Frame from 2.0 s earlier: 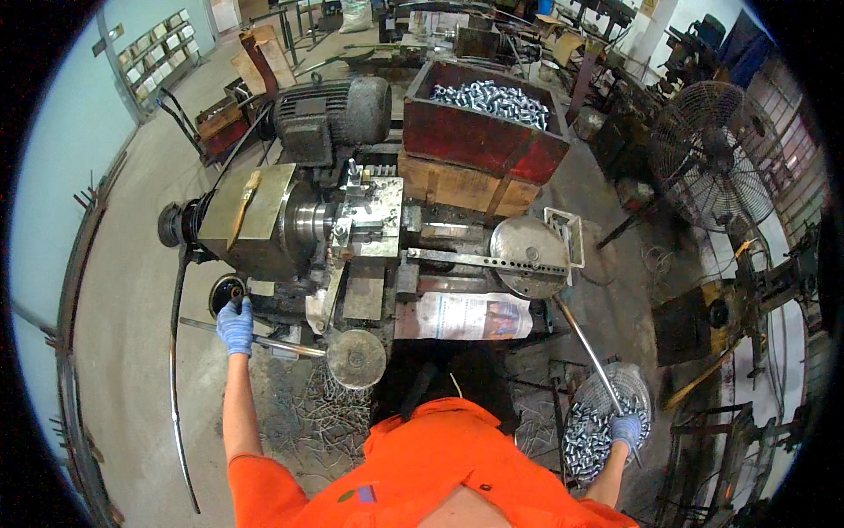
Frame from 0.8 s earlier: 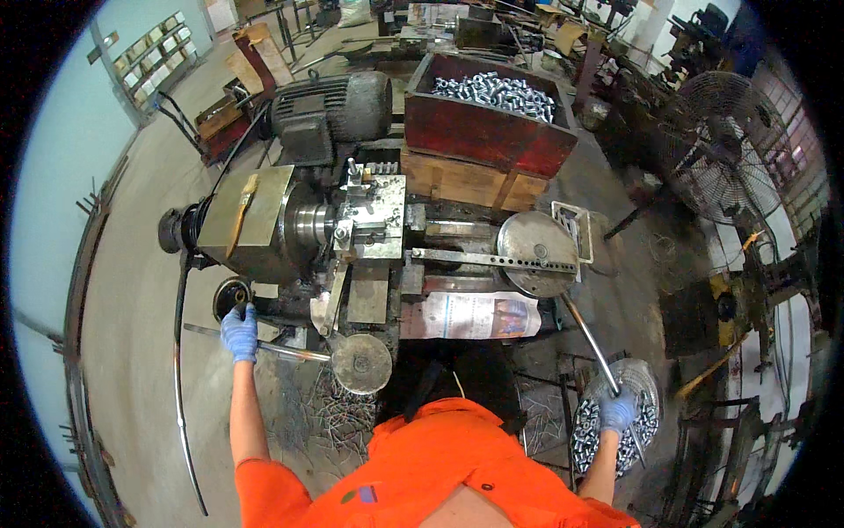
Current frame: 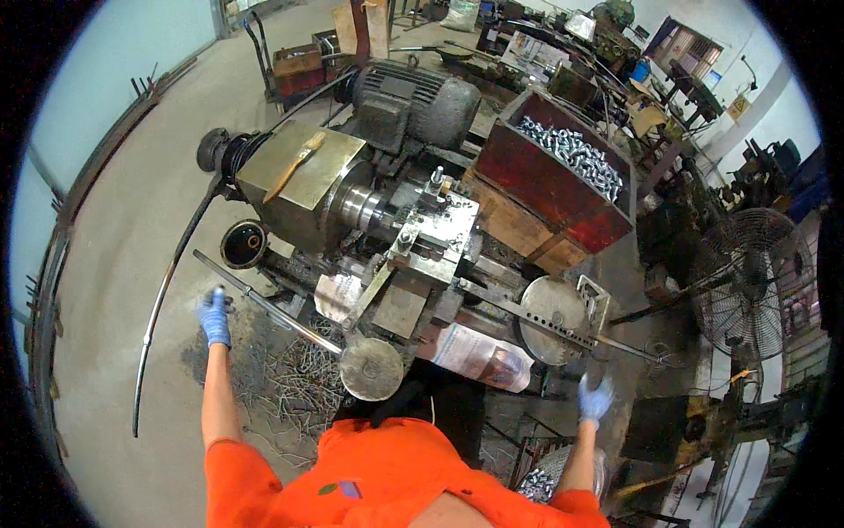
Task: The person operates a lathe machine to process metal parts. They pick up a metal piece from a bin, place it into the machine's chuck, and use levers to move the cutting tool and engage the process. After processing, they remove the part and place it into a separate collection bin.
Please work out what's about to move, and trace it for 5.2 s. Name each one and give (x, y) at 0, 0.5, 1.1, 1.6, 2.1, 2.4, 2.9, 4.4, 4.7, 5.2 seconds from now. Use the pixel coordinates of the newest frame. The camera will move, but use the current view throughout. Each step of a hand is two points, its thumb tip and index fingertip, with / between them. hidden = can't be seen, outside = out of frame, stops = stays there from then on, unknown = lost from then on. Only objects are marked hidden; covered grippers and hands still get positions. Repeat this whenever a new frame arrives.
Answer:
wooden-handled brush: (297, 162) (297, 162) (297, 162) (297, 162) (297, 162) (297, 162) (297, 162) (297, 162) (297, 162) (339, 215)
left hand: (220, 289)/(223, 288) (292, 311)/(287, 312) (252, 303)/(249, 298) (332, 275)/(332, 249) (287, 295)/(285, 281) (266, 393)/(258, 392) (151, 281)/(145, 275) (286, 209)/(278, 180) (282, 206)/(274, 177) (318, 240)/(318, 222)
right hand: (585, 378)/(609, 374) (562, 406)/(568, 411) (344, 300)/(360, 275) (391, 343)/(397, 321) (455, 368)/(462, 358) (446, 359)/(453, 348) (378, 234)/(399, 223) outside/(274, 512) outside (478, 419)/(501, 431)

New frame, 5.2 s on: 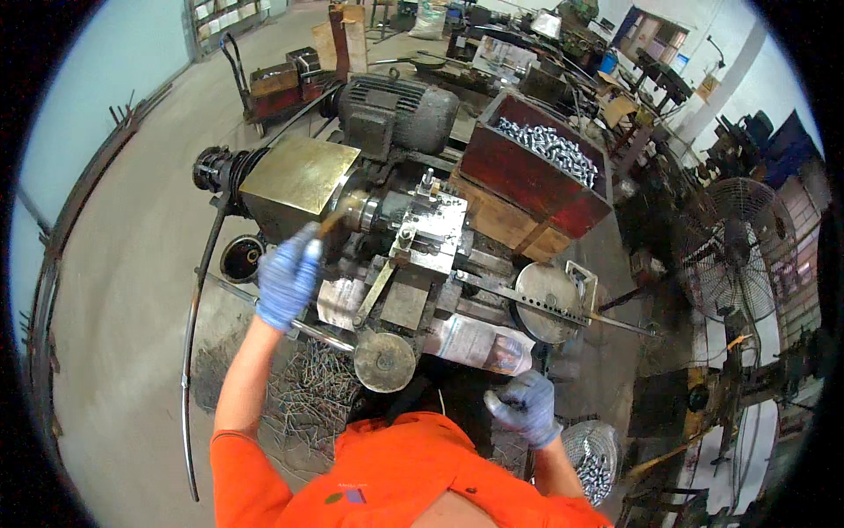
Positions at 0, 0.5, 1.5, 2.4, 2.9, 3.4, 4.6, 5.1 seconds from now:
wooden-handled brush: (332, 220) (372, 251) hidden hidden hidden hidden hidden (302, 185)
left hand: (315, 245)/(314, 229) (360, 264)/(361, 253) (252, 213)/(246, 203) (323, 296)/(318, 282) (452, 366)/(449, 344) (453, 368)/(442, 371) (282, 296)/(277, 287) (341, 357)/(339, 328)
right hand: (487, 397)/(510, 405) (493, 394)/(511, 401) (548, 420)/(549, 426) (574, 440)/(583, 447) (444, 393)/(455, 369) (434, 395)/(446, 381) (414, 470)/(418, 448) (387, 359)/(399, 336)

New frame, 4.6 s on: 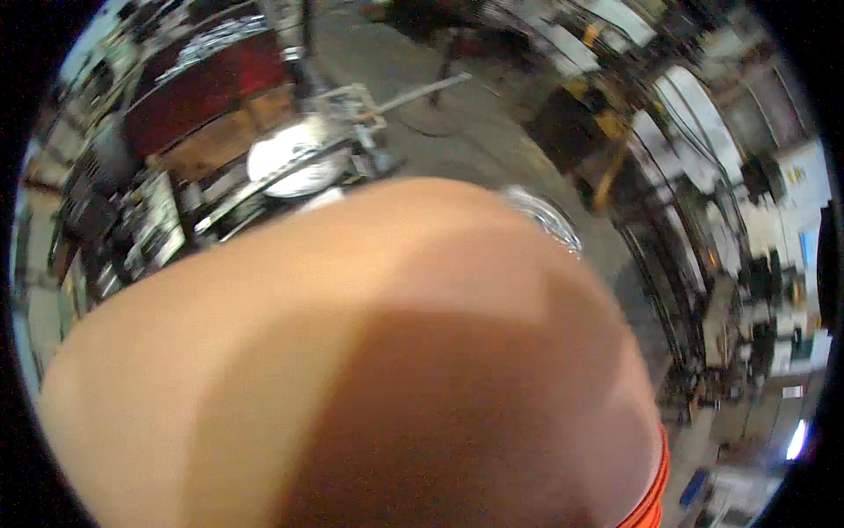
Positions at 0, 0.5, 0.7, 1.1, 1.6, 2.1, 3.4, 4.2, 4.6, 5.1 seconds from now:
long dark clamping lever: hidden (115, 482) (115, 482) (158, 479) (163, 485) (143, 480) (152, 482) stops
steel lever with large disc hub: (425, 91) (425, 91) (425, 91) (425, 91) (425, 91) (425, 91) (436, 104) (473, 181) (478, 187) (477, 191)
shiny lathe tool slide: (156, 224) (156, 224) (156, 224) (156, 224) (156, 224) (156, 224) (162, 222) (194, 211) (191, 213) (189, 217)
small shiny metal part: hidden (192, 373) hidden hidden hidden hidden (127, 262) stops
left hand: (148, 384)/(147, 381) (161, 397)/(154, 375) (141, 446)/(134, 444) (184, 473)/(184, 477) (195, 484)/(195, 492) (168, 500)/(164, 500) (142, 404)/(142, 404) (141, 379)/(143, 384) stops
right hand: (176, 470)/(166, 447) (162, 374)/(161, 344) (145, 308)/(151, 278) (142, 285)/(149, 256) (142, 278)/(145, 256) (139, 290)/(148, 257) (427, 115)/(437, 101) (540, 225)/(554, 222) (539, 227)/(548, 221) (538, 233)/(550, 227)

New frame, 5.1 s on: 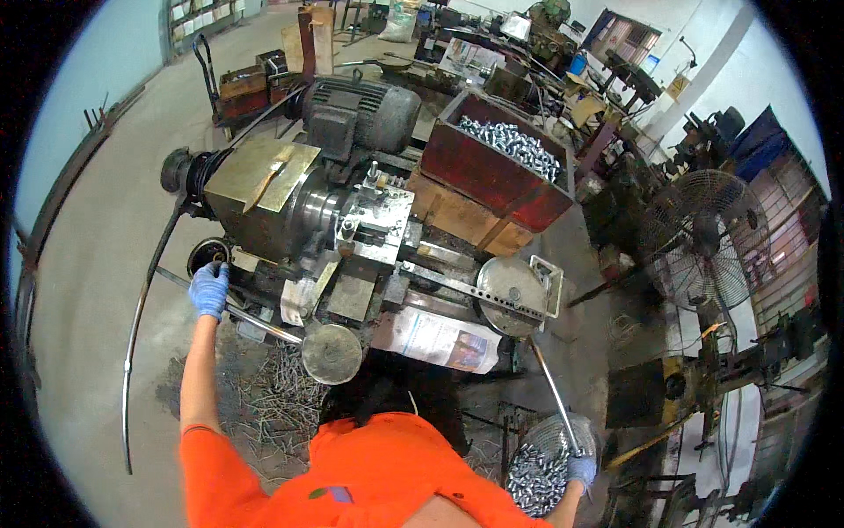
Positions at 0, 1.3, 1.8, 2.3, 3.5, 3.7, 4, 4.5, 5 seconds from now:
long dark clamping lever: (136, 323) (136, 323) (136, 323) (136, 323) (136, 323) (136, 323) (136, 323) (136, 323) (139, 300)
steel lever with large disc hub: (559, 400) (550, 412) (547, 412) (547, 414) (580, 324) (586, 313) (591, 320) stops
left hand: (224, 265)/(218, 265) (218, 264)/(214, 264) (215, 263)/(211, 262) (219, 262)/(215, 261) (224, 271)/(221, 272) (185, 283)/(190, 282) (241, 314)/(233, 307) (252, 326)/(244, 326) (158, 284)/(157, 282)
right hand: (573, 457)/(583, 458) (566, 462)/(573, 469) (562, 466)/(572, 471) (559, 469)/(565, 474) (582, 324)/(597, 318) (559, 315)/(580, 302) (542, 368)/(557, 368) (533, 368)/(541, 372) (353, 227)/(372, 217)

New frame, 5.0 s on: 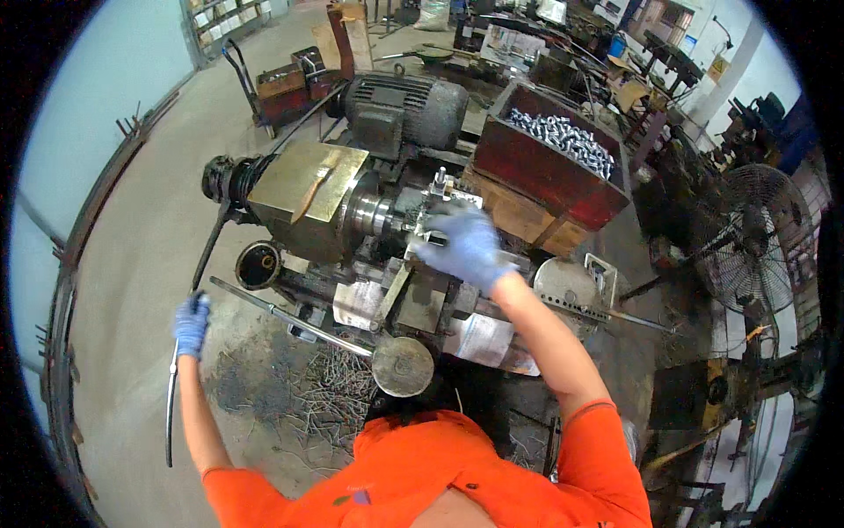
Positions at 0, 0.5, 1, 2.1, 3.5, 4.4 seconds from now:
long dark clamping lever: (186, 317) (211, 325) (209, 322) hidden (208, 358) (208, 358)
small shiny metal part: (394, 222) (411, 203) (429, 183) hidden hidden hidden
small shiny metal part: hidden hidden hidden hidden (474, 329) (399, 249)
left hand: (206, 299)/(204, 297) (216, 353)/(206, 358) (221, 331)/(221, 327) (297, 290)/(284, 299) (469, 313)/(478, 329) (287, 305)/(281, 284)
right hand: (414, 241)/(431, 228) (362, 245)/(387, 230) (420, 185)/(448, 188) (573, 439)/(579, 449) (460, 353)/(465, 338) (390, 263)/(406, 248)

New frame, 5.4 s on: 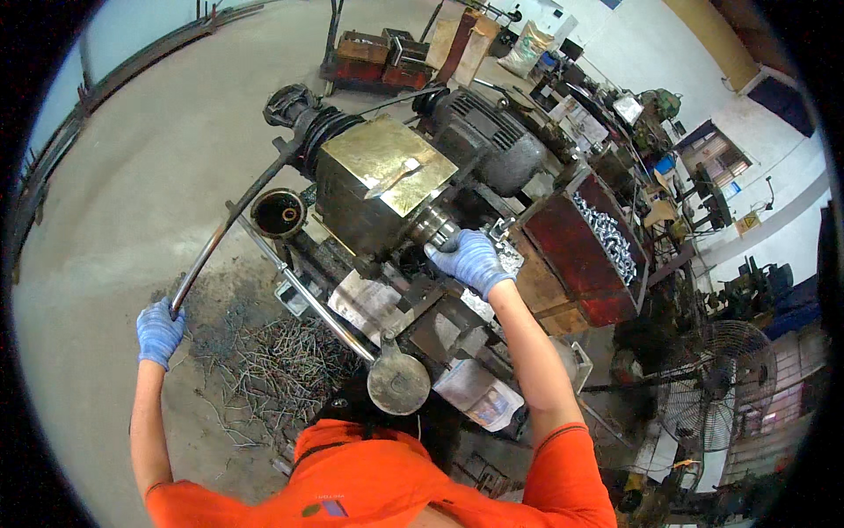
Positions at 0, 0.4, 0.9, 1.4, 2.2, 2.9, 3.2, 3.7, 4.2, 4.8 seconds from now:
wooden-handled brush: (394, 177) (394, 177) (394, 177) (394, 177) (394, 177) (377, 131) (443, 208) (435, 270) (425, 176) (425, 176)
long dark clamping lever: (196, 268) (180, 247) (199, 275) (175, 208) (186, 244) stops
left hand: (176, 311)/(168, 310) (155, 284)/(151, 282) (179, 308)/(174, 299) (137, 235)/(137, 229) (370, 205)/(364, 167) (370, 139)/(362, 132) (436, 207)/(430, 200) (418, 272)/(419, 260) (375, 192)/(378, 163) (272, 291)/(266, 287)
right hand: (427, 251)/(439, 247) (426, 254)/(446, 254) (428, 261)/(443, 256) (424, 253)/(447, 259) (478, 389)/(483, 384) (475, 415)/(478, 415) (474, 423)/(479, 424) (480, 425)/(485, 426) (499, 421)/(505, 421) (573, 410)/(592, 403)

